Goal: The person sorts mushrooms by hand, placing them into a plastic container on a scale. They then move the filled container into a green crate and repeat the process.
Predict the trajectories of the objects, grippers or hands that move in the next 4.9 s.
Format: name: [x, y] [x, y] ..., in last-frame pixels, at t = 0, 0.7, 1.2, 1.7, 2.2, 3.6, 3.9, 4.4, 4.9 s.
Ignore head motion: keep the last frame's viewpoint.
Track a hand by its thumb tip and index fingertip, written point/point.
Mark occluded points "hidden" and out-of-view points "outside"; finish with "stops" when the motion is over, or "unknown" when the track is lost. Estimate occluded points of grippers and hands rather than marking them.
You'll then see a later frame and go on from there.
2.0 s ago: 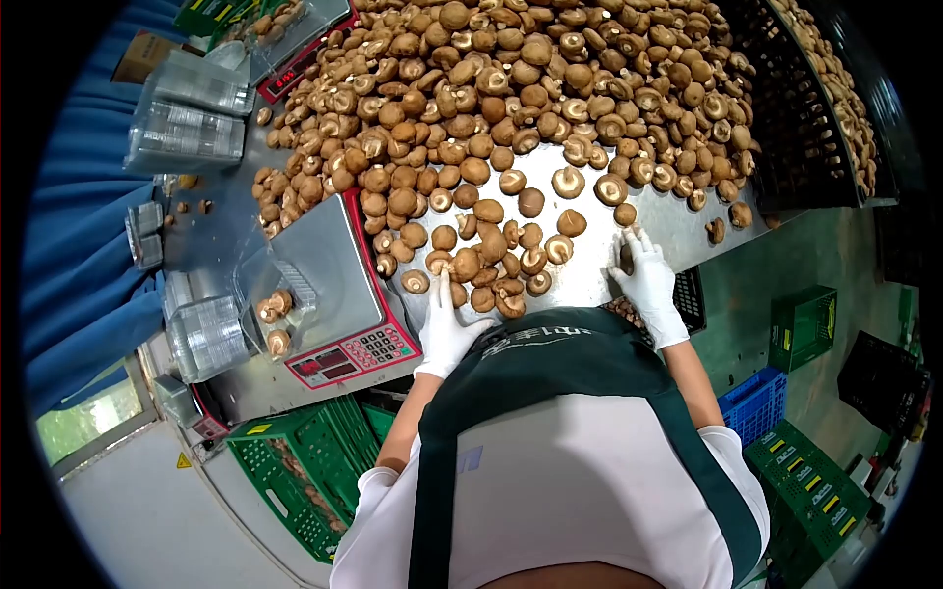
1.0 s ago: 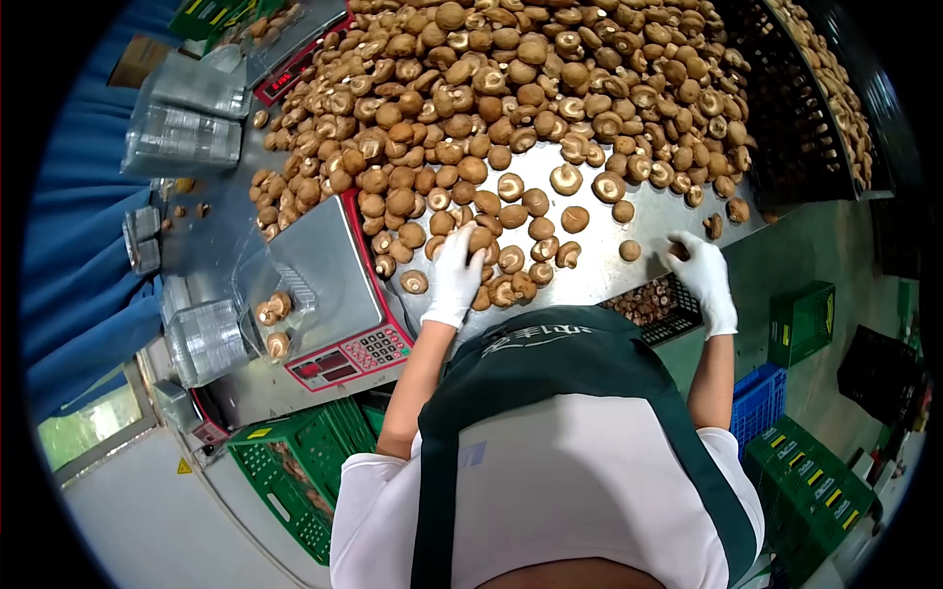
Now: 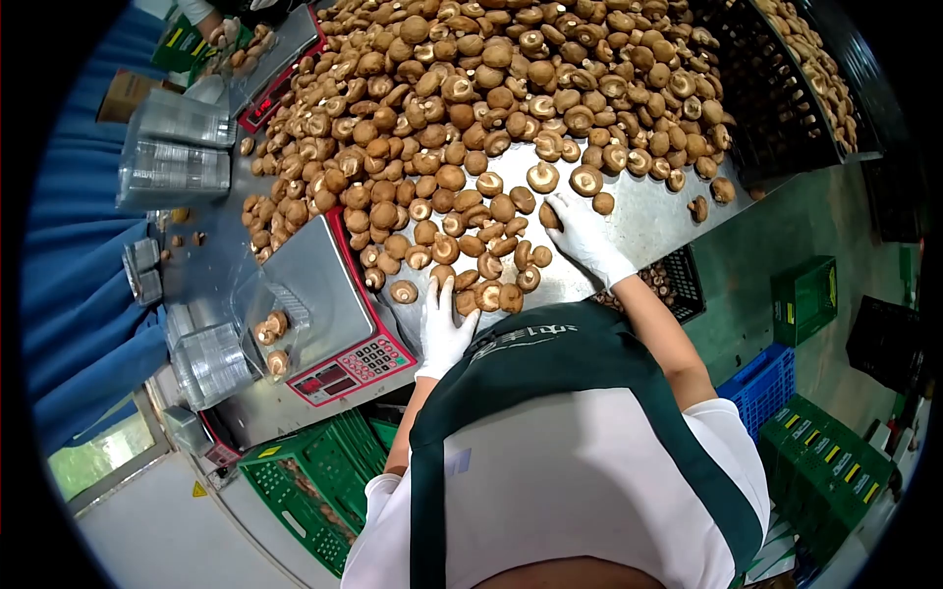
brown shiitake mushroom: [551, 215] [551, 256] [540, 258] [540, 258] [540, 258] hidden hidden hidden hidden
brown shiitake mushroom: [510, 297] [510, 297] [507, 296] [630, 269] [595, 292] hidden hidden hidden hidden
left hand: [475, 314]/[447, 279] [456, 301]/[431, 272] [455, 296]/[434, 272] [465, 303]/[433, 276] [457, 308]/[426, 278] [448, 264]/[432, 240] [400, 267]/[391, 241] [446, 214]/[433, 187] [426, 244]/[425, 233]
right hand: [553, 224]/[552, 201] [547, 265]/[546, 250] [515, 303]/[504, 293] [622, 284]/[620, 266] [593, 298]/[591, 284] [508, 215]/[509, 183] [502, 213]/[502, 199] [511, 189]/[512, 174] [499, 181]/[495, 172]

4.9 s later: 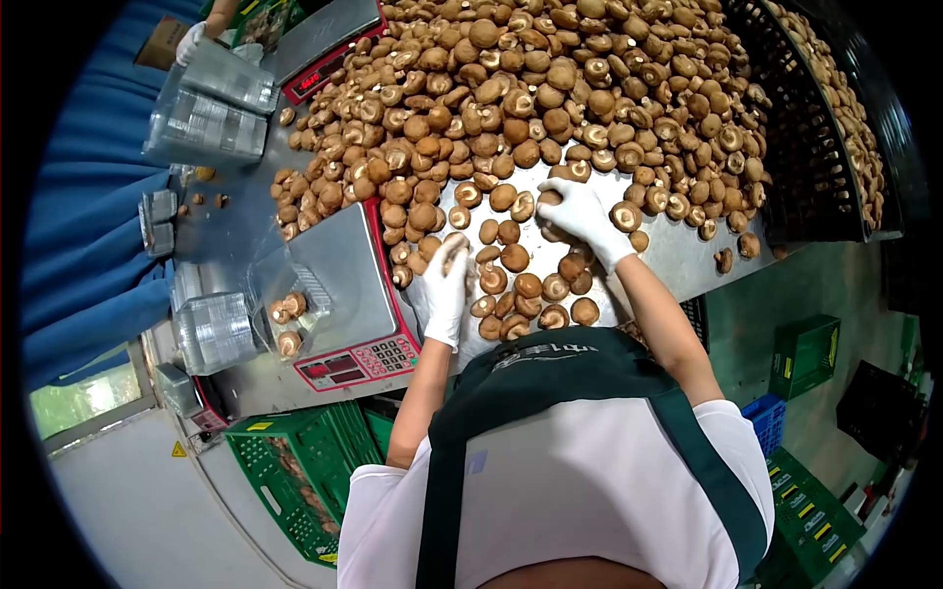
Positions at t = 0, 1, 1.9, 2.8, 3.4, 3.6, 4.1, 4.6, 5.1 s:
handful of brown mushrooms: hidden [547, 286] [530, 297] [502, 210] [506, 220] [494, 223] [297, 300] [282, 311] [277, 314]
left hand: [465, 253]/[464, 242] [521, 333]/[527, 288] [505, 335]/[476, 274] [515, 235]/[463, 187] [522, 247]/[493, 192] [508, 252]/[483, 199] [309, 334]/[271, 275] [266, 334]/[245, 311] [226, 305]/[224, 295]
right hand: [546, 203]/[542, 193] [583, 300]/[582, 259] [576, 321]/[596, 257] [513, 235]/[515, 159] [508, 247]/[500, 186] [497, 254]/[491, 191] [309, 326]/[281, 262] [296, 313]/[278, 266] [331, 298]/[327, 266]

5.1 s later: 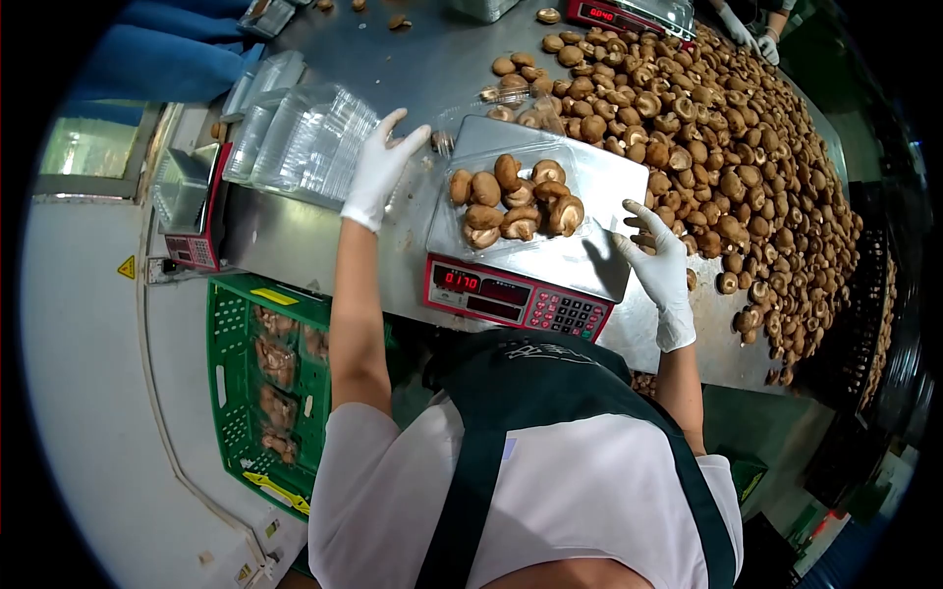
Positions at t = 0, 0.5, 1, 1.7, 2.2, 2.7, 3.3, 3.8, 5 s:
clear plastic clamshell container: [504, 199] [505, 198] [512, 202] [522, 222] [513, 303] [421, 316] [321, 395] [301, 403] hidden
handful of brown mushrooms: [519, 199] [519, 199] [519, 199] [525, 222] [511, 311] [411, 330] [320, 396] [301, 403] hidden
left hand: [430, 130]/[404, 113] [431, 92]/[417, 88] [476, 233]/[454, 194] [467, 278]/[459, 264] [446, 295]/[428, 275] [399, 362]/[402, 331] [306, 395]/[320, 400] [241, 253]/[234, 244] [473, 206]/[477, 186]
right hand: [614, 237]/[625, 205] [563, 224]/[574, 194] [616, 213]/[615, 202] [590, 263]/[591, 251] [582, 273]/[585, 266] [484, 354]/[470, 337] [486, 335]/[480, 326] [530, 328]/[527, 319] [671, 348]/[698, 322]

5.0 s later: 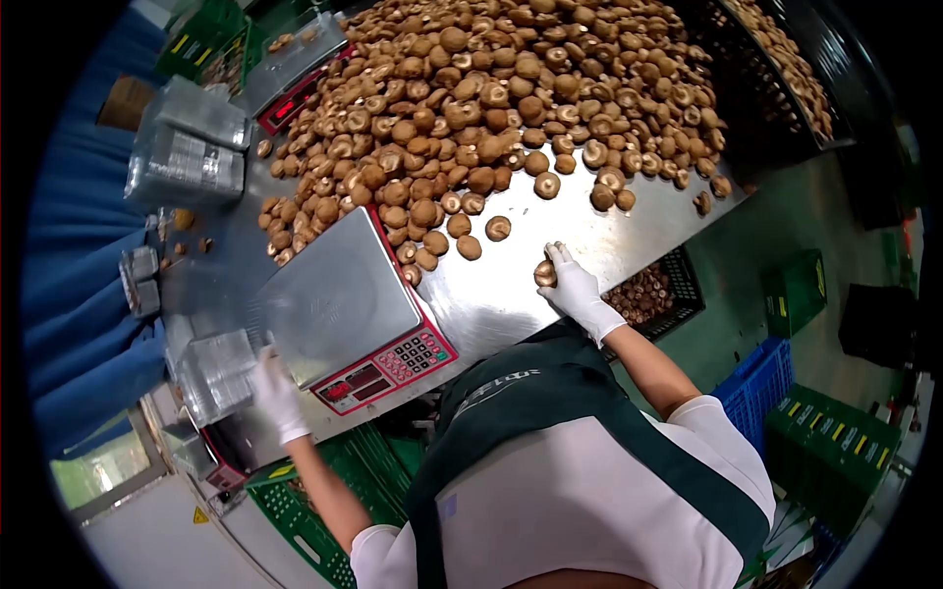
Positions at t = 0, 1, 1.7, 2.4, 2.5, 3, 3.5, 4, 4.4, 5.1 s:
clear plastic clamshell container: [287, 327] [312, 322] stops
handful of brown mushrooms: hidden [501, 193] [511, 246] [512, 254] stops
brown shiitake mushroom: [545, 274] [531, 237] hidden hidden hidden hidden hidden hidden hidden hidden
left hand: [275, 361]/[268, 348] [518, 223]/[496, 192] [508, 296]/[496, 268] [467, 268]/[441, 253] [473, 257]/[451, 242] [464, 264]/[448, 256] [437, 244]/[427, 249] [461, 243]/[440, 237] [437, 250]/[418, 243] [478, 239]/[473, 213]
right hand: [541, 293]/[549, 246] [531, 187]/[519, 165] [557, 227]/[532, 214] [509, 166]/[497, 167] [513, 159]/[503, 162] [460, 210]/[455, 206] [577, 165]/[558, 176] [525, 227]/[511, 217] [486, 235]/[472, 210] [680, 240]/[674, 222]

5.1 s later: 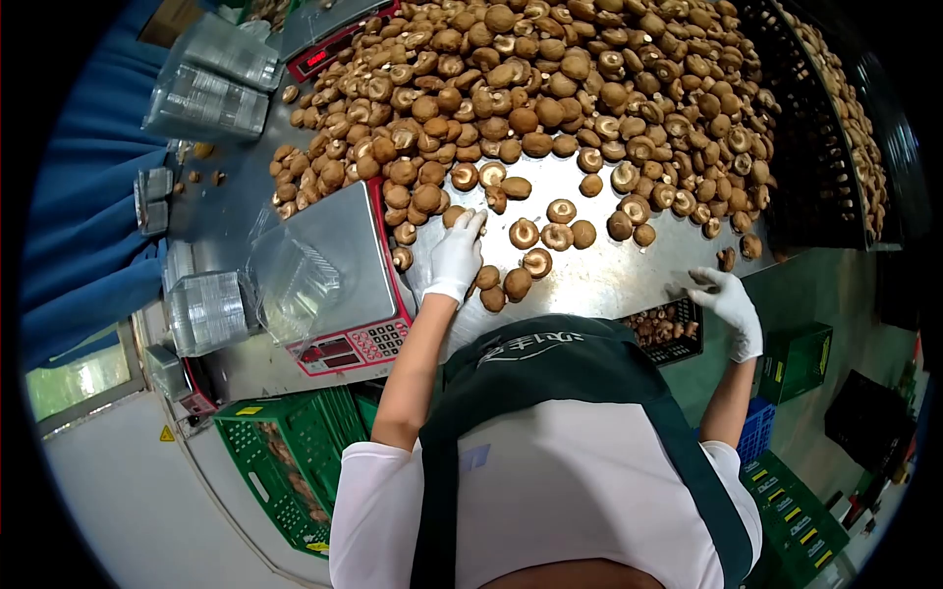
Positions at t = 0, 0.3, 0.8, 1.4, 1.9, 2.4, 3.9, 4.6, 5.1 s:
handful of brown mushrooms: [526, 261] [526, 261] [525, 259] [525, 257] [522, 256] [529, 237] [289, 305] stops
brown shiitake mushroom: hidden hidden hidden hidden hidden hidden hidden [553, 296] [356, 269]
left hand: [477, 239]/[478, 211] [502, 245]/[494, 210] [525, 277]/[520, 245] [480, 264]/[458, 233] [501, 311]/[466, 234] [530, 275]/[501, 205] [301, 339]/[262, 295] [234, 330]/[233, 321] [295, 318]/[273, 288]
right hand: [688, 297]/[689, 274] [594, 260]/[591, 245] [545, 259]/[544, 252] [604, 261]/[614, 219] [574, 258]/[586, 193] [554, 260]/[551, 192] [297, 319]/[260, 280] [551, 308]/[557, 282] [354, 276]/[353, 246]

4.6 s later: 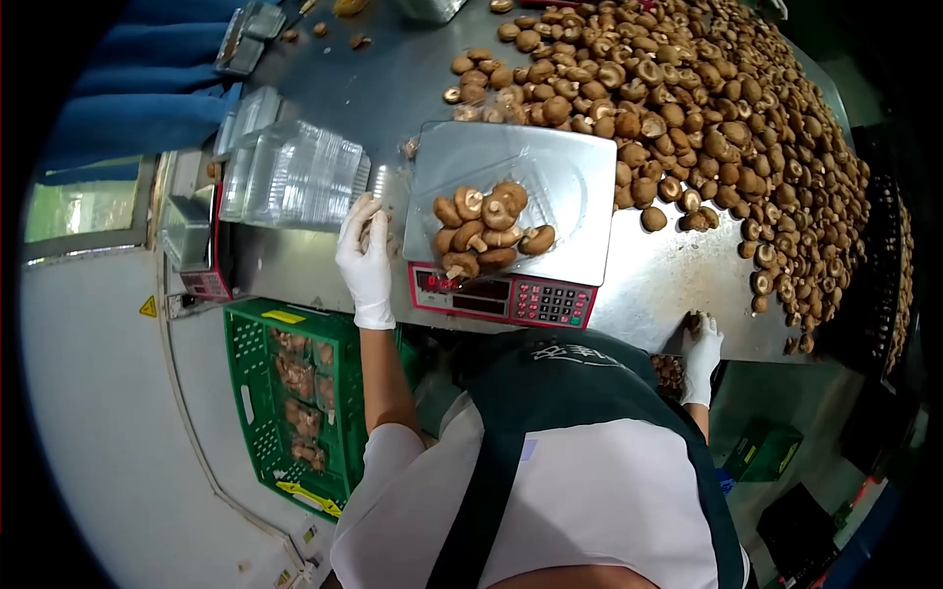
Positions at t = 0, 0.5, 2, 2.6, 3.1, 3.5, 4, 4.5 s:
clear plastic clamshell container: [486, 218] [486, 218] [496, 226] [505, 225] [530, 311] [516, 335] [473, 354] [294, 441]
handful of brown mushrooms: [483, 228] [498, 227] [493, 235] [500, 236] [522, 329] [509, 358] [451, 385] [292, 447]
brown shiitake mushroom: [693, 322] [617, 228] hidden hidden hidden hidden hidden hidden
left hand: [374, 216]/[374, 203] [498, 240]/[494, 193] [448, 275]/[427, 246] [456, 288]/[453, 279] [461, 319]/[441, 303] [451, 337]/[422, 334] [451, 395]/[442, 350] [274, 460]/[278, 450]
right hand: [687, 331]/[700, 313] [620, 235]/[617, 204] [600, 226]/[602, 197] [575, 254]/[578, 251] [593, 267]/[603, 272] [576, 279]/[583, 290] [500, 380]/[486, 352] [461, 375]/[456, 367]

